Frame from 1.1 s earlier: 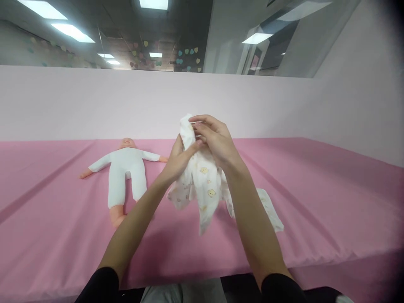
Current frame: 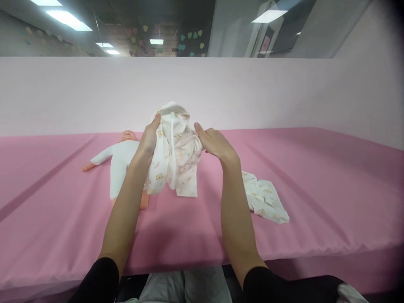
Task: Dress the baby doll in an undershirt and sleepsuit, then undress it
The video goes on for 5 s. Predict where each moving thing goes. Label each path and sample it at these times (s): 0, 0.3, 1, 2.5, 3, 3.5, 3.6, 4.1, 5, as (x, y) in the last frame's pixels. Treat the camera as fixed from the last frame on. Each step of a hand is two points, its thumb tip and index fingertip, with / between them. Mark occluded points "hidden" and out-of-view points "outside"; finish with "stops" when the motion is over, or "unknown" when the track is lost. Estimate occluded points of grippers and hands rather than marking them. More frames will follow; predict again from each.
white printed baby shirt: (174, 153) (174, 151) (186, 148) (187, 177) (186, 168) (191, 168) (193, 168) (194, 165) (186, 170)
left hand: (159, 112)/(168, 116) (161, 113)/(169, 117) (177, 134)/(172, 134) (167, 170)/(164, 167) (153, 158)/(149, 154) (181, 165)/(179, 163) (192, 171)/(188, 167) (199, 178)/(203, 168) (128, 153)/(119, 154)
right hand: (190, 129)/(201, 144) (194, 151)/(206, 152) (225, 116)/(215, 109) (214, 162)/(214, 161) (219, 148)/(217, 146) (212, 159)/(217, 153) (215, 161)/(217, 156) (225, 148)/(232, 143) (213, 164)/(212, 163)

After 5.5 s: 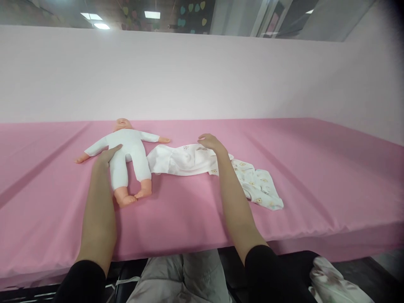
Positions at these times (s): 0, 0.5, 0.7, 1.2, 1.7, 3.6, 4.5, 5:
baby doll with white cloth body: (131, 139) (136, 129) (172, 120) (204, 152) (197, 162) (197, 165) stops
white printed baby shirt: (185, 160) (185, 160) (185, 160) (185, 160) (185, 160) (159, 165) (155, 165) (152, 163)
right hand: (200, 142)/(198, 139) (182, 126)/(179, 132) (200, 101)/(185, 112) (209, 138)/(205, 140) unknown

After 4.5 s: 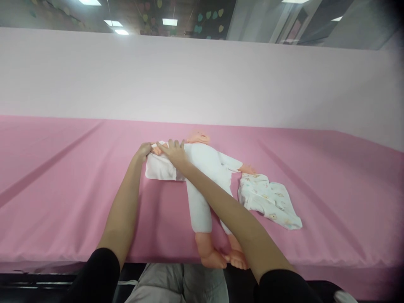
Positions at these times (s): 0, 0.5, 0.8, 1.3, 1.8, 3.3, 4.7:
white printed baby shirt: (163, 167) (160, 164) (166, 167) (173, 171) (172, 164) (175, 167) (183, 165)
left hand: (155, 150)/(158, 147) (154, 149)/(159, 139) (164, 150)/(169, 139) (176, 145)/(178, 134) (168, 146)/(169, 136) (168, 155)/(168, 158) (183, 154)/(180, 159)
right hand: (169, 149)/(158, 142) (170, 152)/(165, 144) (169, 156)/(171, 151) (180, 157)/(178, 147) (175, 157)/(172, 147) (187, 155)/(182, 151) (189, 148)/(185, 148)

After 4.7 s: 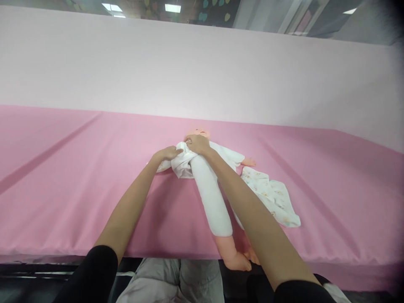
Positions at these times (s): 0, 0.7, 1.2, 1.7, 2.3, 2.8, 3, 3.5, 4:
baby doll with white cloth body: (210, 171) (210, 171) (210, 168) (210, 165) (204, 159) (204, 159) (205, 158) (209, 161) (211, 160)
white printed baby shirt: (182, 161) (186, 157) (189, 153) (186, 150) (175, 147) stops
left hand: (183, 150)/(179, 155) (186, 141)/(184, 145) (179, 162)/(180, 154) (184, 148)/(182, 144) (169, 155)/(171, 145) unknown
right hand: (189, 143)/(184, 143) (198, 136)/(191, 134) (207, 135)/(204, 129) (217, 136)/(216, 132) (220, 157)/(215, 160) (213, 161)/(211, 159) unknown

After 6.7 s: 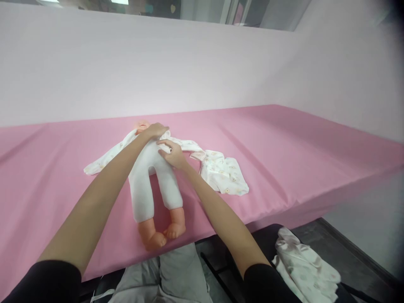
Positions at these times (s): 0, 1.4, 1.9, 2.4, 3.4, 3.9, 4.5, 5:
white printed baby shirt: (172, 144) (172, 148) (169, 146) (167, 145) (166, 147) (162, 145) (150, 144) (145, 146)
left hand: (169, 131)/(166, 134) (164, 137)/(164, 142) (163, 137)/(163, 141) (163, 138)/(161, 137) (165, 139)/(164, 138) (157, 136)/(155, 133) (128, 150)/(116, 139) (128, 144)/(131, 149)

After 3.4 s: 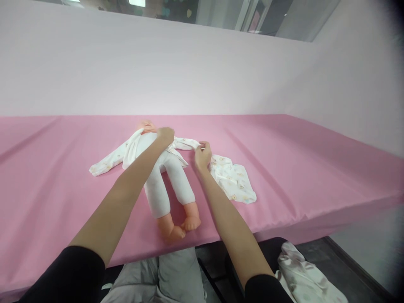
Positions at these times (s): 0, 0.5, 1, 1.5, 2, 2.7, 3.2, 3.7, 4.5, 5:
baby doll with white cloth body: (159, 158) (159, 158) (156, 158) (154, 158) (148, 154) (137, 153) stops
white printed baby shirt: (175, 147) (171, 145) (160, 143) (155, 145) (148, 142) (143, 139) (164, 146) (167, 148) (158, 150) (158, 150)
white printed baby pants: (234, 179) (234, 179) (234, 179) (234, 179) (234, 179) (234, 179) (234, 179) (234, 179) (224, 180) (166, 126)
left hand: (174, 140)/(172, 139) (166, 136)/(164, 133) (137, 147)/(127, 136) (139, 142)/(141, 147) (135, 154)/(137, 139) (136, 148)/(140, 149) (115, 144)/(120, 141) (111, 148)/(109, 140) (146, 152)/(153, 152) (146, 145)/(147, 124)
right hand: (200, 148)/(198, 143) (176, 150)/(172, 155) (164, 154)/(168, 145) (158, 160)/(170, 145) (154, 155)/(167, 145) (156, 148)/(161, 153) (186, 152)/(185, 150) (192, 151)/(198, 143) (222, 173)/(221, 167) (175, 97)/(169, 90)

